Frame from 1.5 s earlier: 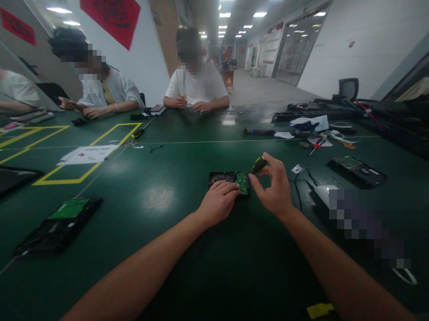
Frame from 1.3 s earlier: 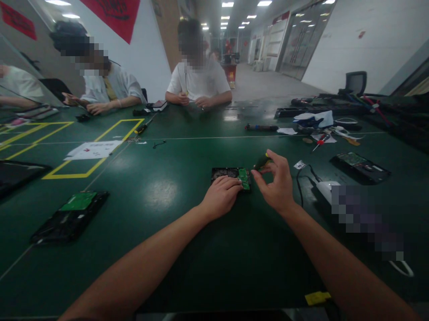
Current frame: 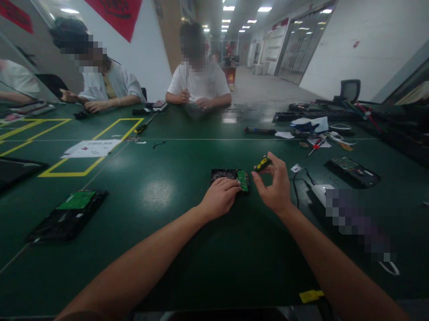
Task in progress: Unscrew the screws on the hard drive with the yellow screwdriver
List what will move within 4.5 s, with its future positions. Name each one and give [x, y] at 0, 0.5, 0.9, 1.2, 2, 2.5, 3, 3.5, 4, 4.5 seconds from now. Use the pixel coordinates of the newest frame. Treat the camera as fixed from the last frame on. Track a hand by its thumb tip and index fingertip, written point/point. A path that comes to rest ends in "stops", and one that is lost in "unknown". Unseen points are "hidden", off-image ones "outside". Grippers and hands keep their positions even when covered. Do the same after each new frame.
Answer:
yellow and black screwdriver: [260, 166] [263, 169] [261, 168] [262, 166] [263, 165] [263, 165] [260, 165] [253, 166] [253, 161] [243, 157]
hard drive with green circuit board: [230, 181] [231, 181] [230, 182] [230, 182] [231, 182] [231, 182] [231, 182] [237, 197] stops
left hand: [235, 194]/[243, 190] [235, 194]/[244, 190] [235, 194]/[244, 190] [236, 194]/[244, 190] [234, 195]/[243, 190] [235, 189]/[238, 180] [231, 177]/[225, 170] [234, 181]/[226, 182] [259, 159]/[262, 155] [254, 151]/[258, 147]
right hand: [256, 175]/[270, 153] [256, 175]/[269, 154] [256, 175]/[269, 153] [257, 174]/[272, 152] [244, 186]/[274, 154] [253, 182]/[275, 155] [256, 175]/[271, 152] [252, 175]/[260, 152] [250, 174]/[262, 151] [247, 182]/[250, 175]

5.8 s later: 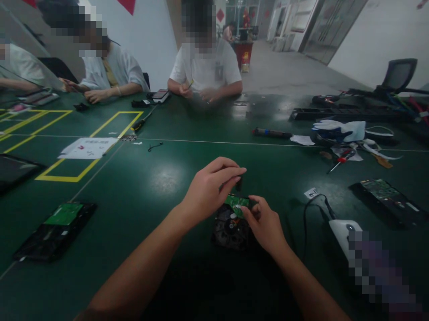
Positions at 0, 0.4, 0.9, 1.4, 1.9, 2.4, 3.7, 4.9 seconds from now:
yellow and black screwdriver: [238, 185] [236, 183] [230, 188] [234, 185] [238, 185] [234, 178] [233, 173] [225, 168]
hard drive with green circuit board: [233, 224] [232, 225] [231, 223] [233, 223] [232, 223] [232, 217] [230, 212] [230, 209]
left hand: [236, 177]/[248, 171] [234, 179]/[246, 172] [227, 181]/[243, 176] [232, 179]/[244, 176] [241, 176]/[248, 173] [236, 172]/[242, 166] [239, 167]/[237, 163] [234, 154]/[237, 158]
right hand: [244, 207]/[248, 198] [242, 207]/[247, 197] [242, 208]/[246, 198] [243, 208]/[246, 198] [244, 209]/[246, 199] [243, 202]/[243, 198] [223, 236]/[231, 201] [225, 230]/[232, 200]

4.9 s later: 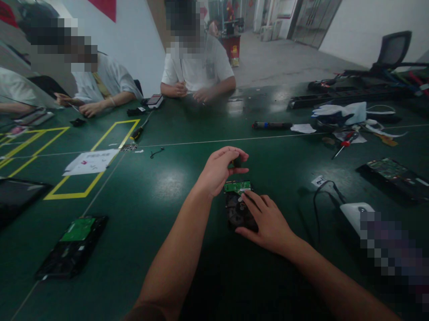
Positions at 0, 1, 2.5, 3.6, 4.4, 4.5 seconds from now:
yellow and black screwdriver: [233, 166] [238, 166] [240, 171] stops
left hand: [240, 151]/[243, 155] [242, 152]/[248, 152] [247, 155]/[252, 153] [248, 155]/[251, 154] [245, 154]/[249, 152] [245, 155]/[250, 150]

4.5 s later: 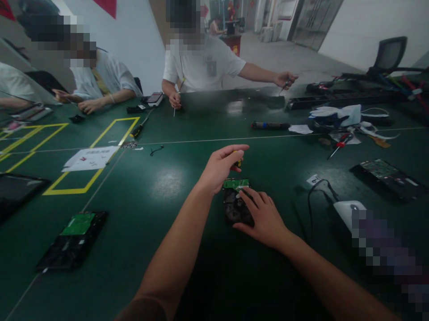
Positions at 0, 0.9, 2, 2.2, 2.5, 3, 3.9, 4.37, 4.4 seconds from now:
left hand: [244, 153]/[249, 149] [245, 152]/[250, 153] [250, 157]/[254, 154] [250, 158]/[253, 157] [245, 155]/[252, 157] [244, 155]/[250, 159] [244, 154]/[248, 153] stops

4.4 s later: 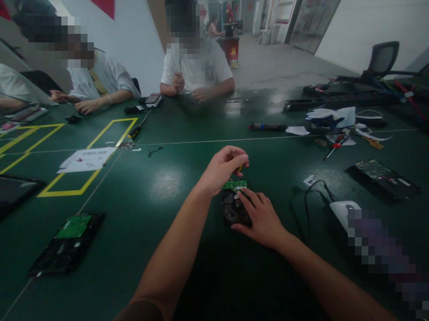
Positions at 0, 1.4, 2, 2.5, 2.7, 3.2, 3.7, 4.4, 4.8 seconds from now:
left hand: [248, 154]/[246, 154] [241, 152]/[244, 149] [239, 151]/[245, 151] [242, 154]/[246, 148] [241, 153]/[246, 150] [245, 155]/[248, 151] [239, 153]/[247, 152] [244, 154]/[247, 150] [240, 153]/[246, 154]

